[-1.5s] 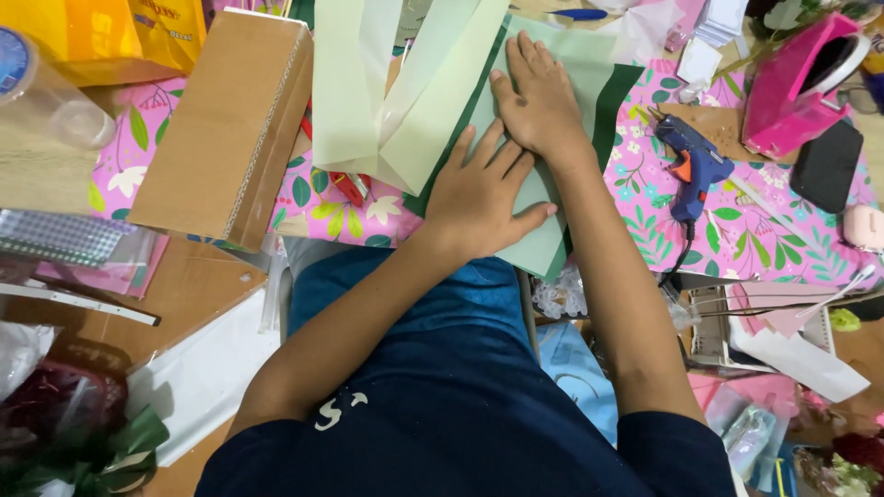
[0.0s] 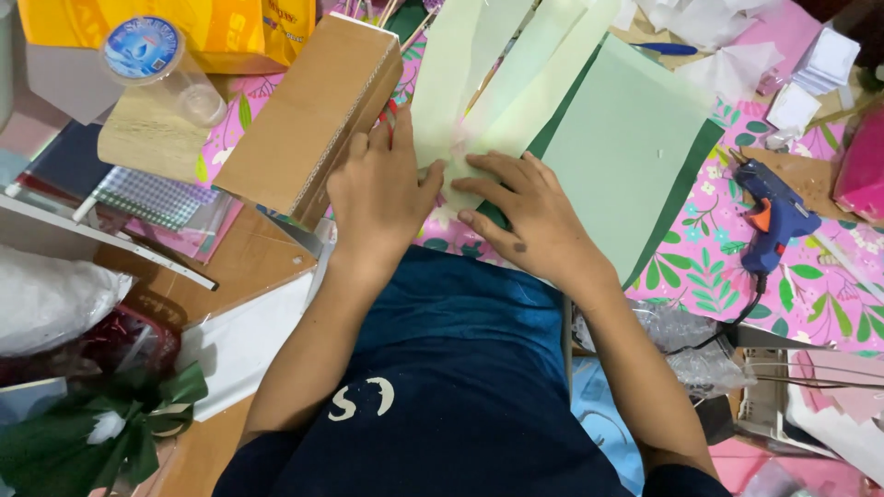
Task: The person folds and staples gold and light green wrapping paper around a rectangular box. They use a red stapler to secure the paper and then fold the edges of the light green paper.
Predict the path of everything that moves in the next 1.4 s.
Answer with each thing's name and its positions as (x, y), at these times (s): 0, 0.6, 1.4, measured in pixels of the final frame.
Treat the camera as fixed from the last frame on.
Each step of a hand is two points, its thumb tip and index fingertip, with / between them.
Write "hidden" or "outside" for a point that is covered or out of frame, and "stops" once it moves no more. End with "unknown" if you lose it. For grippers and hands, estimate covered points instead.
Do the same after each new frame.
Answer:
left hand: (431, 164)/(401, 111) (403, 115)/(416, 105) (432, 152)/(444, 94)
right hand: (457, 216)/(456, 187) (461, 216)/(458, 183) (496, 159)/(512, 130)

